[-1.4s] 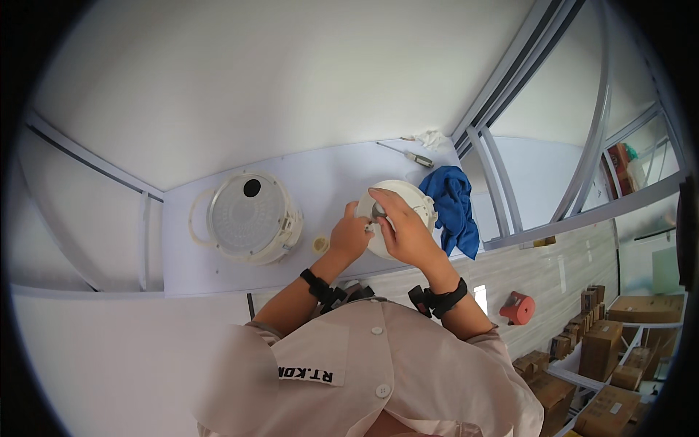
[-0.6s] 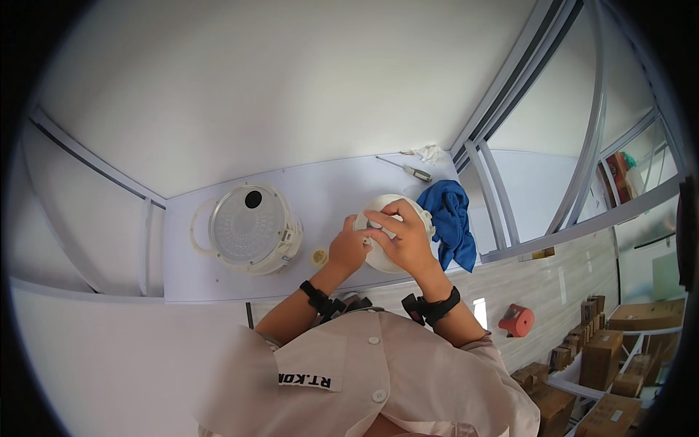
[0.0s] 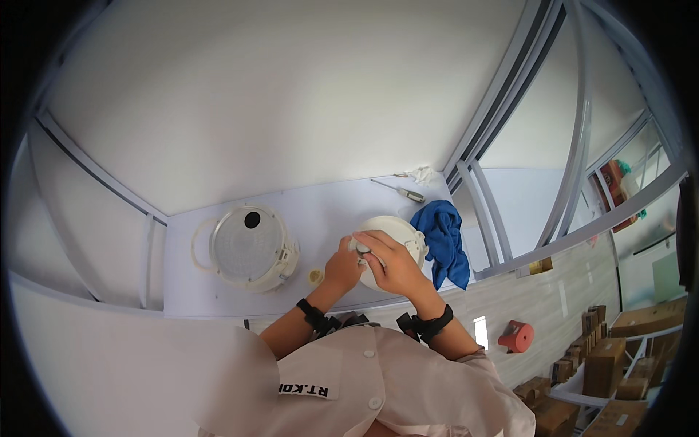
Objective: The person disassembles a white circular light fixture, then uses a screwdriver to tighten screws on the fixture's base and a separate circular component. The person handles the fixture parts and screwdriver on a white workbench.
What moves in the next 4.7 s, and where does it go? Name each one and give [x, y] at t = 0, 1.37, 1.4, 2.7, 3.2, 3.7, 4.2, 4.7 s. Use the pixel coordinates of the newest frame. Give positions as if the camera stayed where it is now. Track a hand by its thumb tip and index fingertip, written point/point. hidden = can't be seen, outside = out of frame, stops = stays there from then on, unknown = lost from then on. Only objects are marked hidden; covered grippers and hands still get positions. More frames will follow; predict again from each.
large gray-handled screwdriver: [362, 248] [374, 243] [375, 243] [367, 248] [370, 236] [370, 234] [375, 238] [381, 234]
white round plastic cover: [389, 249] [393, 248] [394, 247] [393, 242] [394, 236] [392, 233] [389, 233] [385, 237]
right hand: [363, 257]/[354, 242] [375, 250]/[371, 229] [375, 250]/[372, 229] [366, 258]/[361, 236] [368, 247]/[369, 220] [365, 246]/[373, 215] [368, 245]/[372, 221] [377, 242]/[385, 211]

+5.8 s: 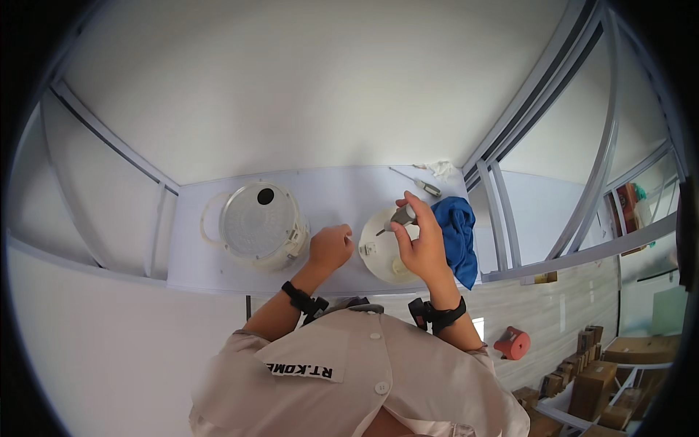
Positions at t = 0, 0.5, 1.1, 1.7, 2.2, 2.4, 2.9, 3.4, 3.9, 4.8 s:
large gray-handled screwdriver: [399, 219] [399, 224] [387, 231] [386, 232] [390, 234] [390, 235] [391, 233] [389, 237] [381, 235] [376, 228]
left hand: [346, 239]/[347, 236] [341, 238]/[340, 236] [339, 245]/[341, 247] [337, 247]/[339, 249] [369, 253]/[362, 238] [371, 254]/[364, 241] [373, 253]/[372, 241] stops
right hand: [394, 225]/[405, 192] [394, 230]/[404, 199] [382, 238]/[389, 206] [380, 239]/[388, 207] [384, 241]/[392, 219] [384, 241]/[393, 218] [380, 241]/[393, 217] [372, 244]/[396, 224] [372, 242]/[378, 218] [371, 238]/[365, 211]

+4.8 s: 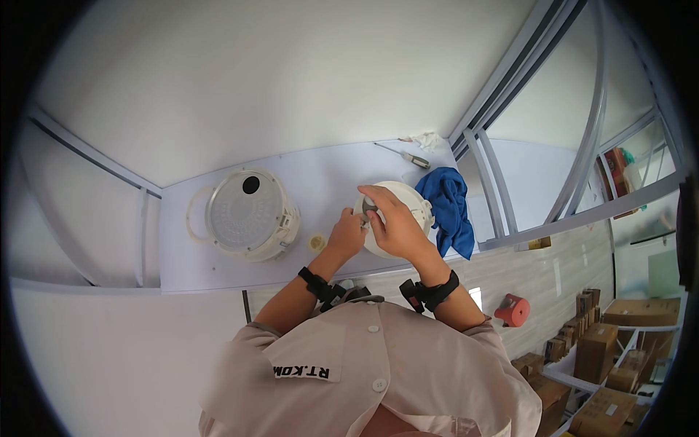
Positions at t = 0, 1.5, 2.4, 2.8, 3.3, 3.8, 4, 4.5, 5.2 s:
large gray-handled screwdriver: [369, 205] [375, 206] [373, 206] [374, 205] [379, 205] [382, 203] [380, 200] [377, 198] [384, 200]
right hand: [364, 217]/[356, 189] [373, 216]/[372, 191] [367, 214]/[366, 191] [375, 211]/[368, 187] [377, 206]/[376, 179] [384, 208]/[384, 177] [378, 208]/[377, 178] [377, 205]/[373, 172] [383, 208]/[384, 174]

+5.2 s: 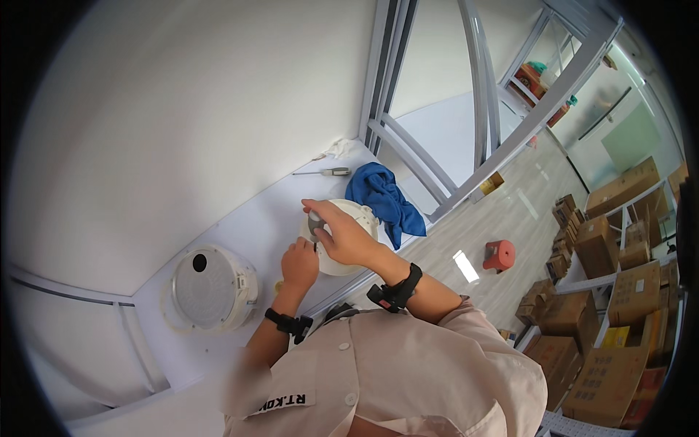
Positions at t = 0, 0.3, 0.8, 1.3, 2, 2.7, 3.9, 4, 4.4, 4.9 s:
large gray-handled screwdriver: [316, 224] [313, 222] [316, 206] [312, 213] [316, 217] [324, 214] [382, 217] [381, 217] [400, 179] [341, 231]
white round plastic cover: [342, 235] [340, 236] [330, 242] [330, 242] [330, 242] [330, 242] [337, 236] [338, 235] [312, 225] [296, 242]
left hand: [315, 253]/[311, 249] [316, 251]/[310, 246] [301, 253]/[299, 248] [292, 261]/[291, 259] [290, 264]/[290, 262] [285, 262]/[288, 256] [320, 245]/[302, 249] [319, 244]/[302, 250] [290, 241]/[288, 247] [282, 263]/[296, 265]
right hand: [319, 232]/[303, 202] [316, 232]/[302, 197] [315, 211]/[314, 177] [312, 215]/[308, 184] [317, 215]/[314, 186] [324, 214]/[322, 184] [384, 205]/[394, 174] [382, 207]/[392, 176] [413, 187]/[436, 182] [340, 238]/[353, 223]

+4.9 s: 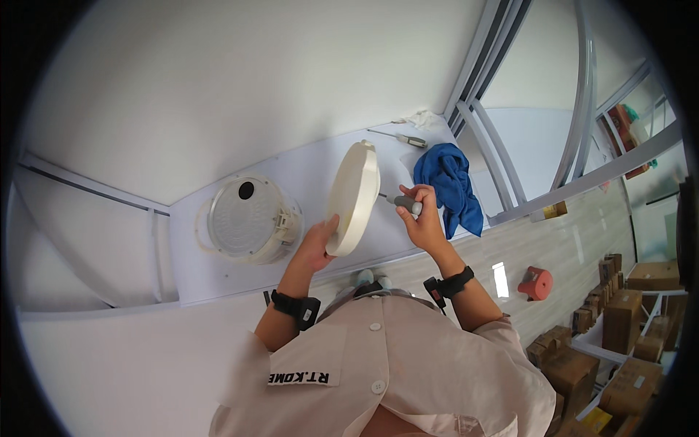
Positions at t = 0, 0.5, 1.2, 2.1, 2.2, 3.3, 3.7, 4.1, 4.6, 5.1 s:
large gray-handled screwdriver: [400, 202] [388, 209] [389, 213] [389, 213] [389, 213] [389, 213] [389, 213] [389, 213] [389, 213] [392, 219]
white round plastic cover: [353, 199] [332, 193] [371, 207] [349, 185] [350, 186] [337, 170] [354, 193] [354, 212] stops
white curved plastic handle: [377, 186] [360, 192] hidden [365, 202] [365, 201] [411, 186] [420, 200] [400, 184] [401, 183] [395, 171]
left hand: [331, 214]/[344, 221] [333, 227]/[337, 230] [353, 219]/[361, 219] [357, 226]/[350, 187] [356, 225]/[350, 187] [338, 200]/[339, 175] [351, 221]/[371, 217] [351, 241]/[371, 241] stops
right hand: [397, 209]/[414, 199] [396, 226]/[405, 212] [422, 185]/[390, 184] [353, 216]/[363, 193] [353, 216]/[363, 194] [398, 190]/[412, 177] [407, 208]/[419, 197] [406, 214]/[409, 201] [412, 214]/[406, 203] [395, 229]/[398, 214]

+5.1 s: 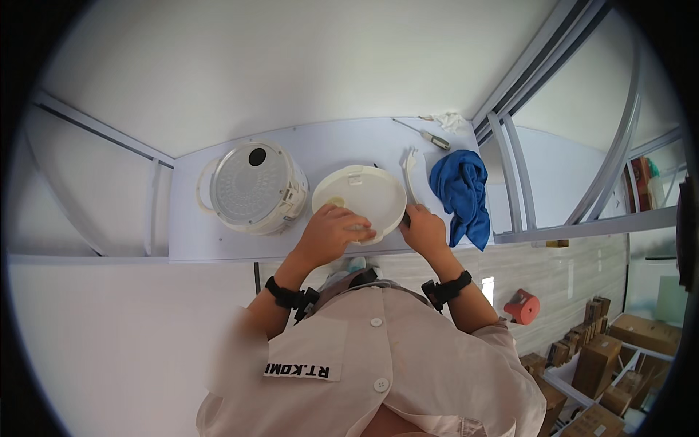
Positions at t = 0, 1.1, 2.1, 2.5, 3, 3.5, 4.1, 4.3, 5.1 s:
large gray-handled screwdriver: [406, 219] [411, 199] [329, 231] [151, 279] [186, 245] [162, 243] [119, 244] [99, 249] [110, 224]
white round plastic cover: [359, 203] [375, 191] [370, 184] stops
left hand: [353, 232]/[372, 236] [370, 224]/[388, 227] [357, 223]/[365, 212] [290, 205]/[283, 195] [288, 210]/[286, 197] [277, 214]/[278, 205] stops
right hand: [400, 224]/[406, 210] [413, 216]/[418, 199] [406, 207]/[404, 187] [388, 207]/[409, 180] [330, 217]/[371, 171] [289, 231]/[328, 185] [274, 214]/[308, 172] [259, 215]/[289, 184] [245, 202]/[264, 156]

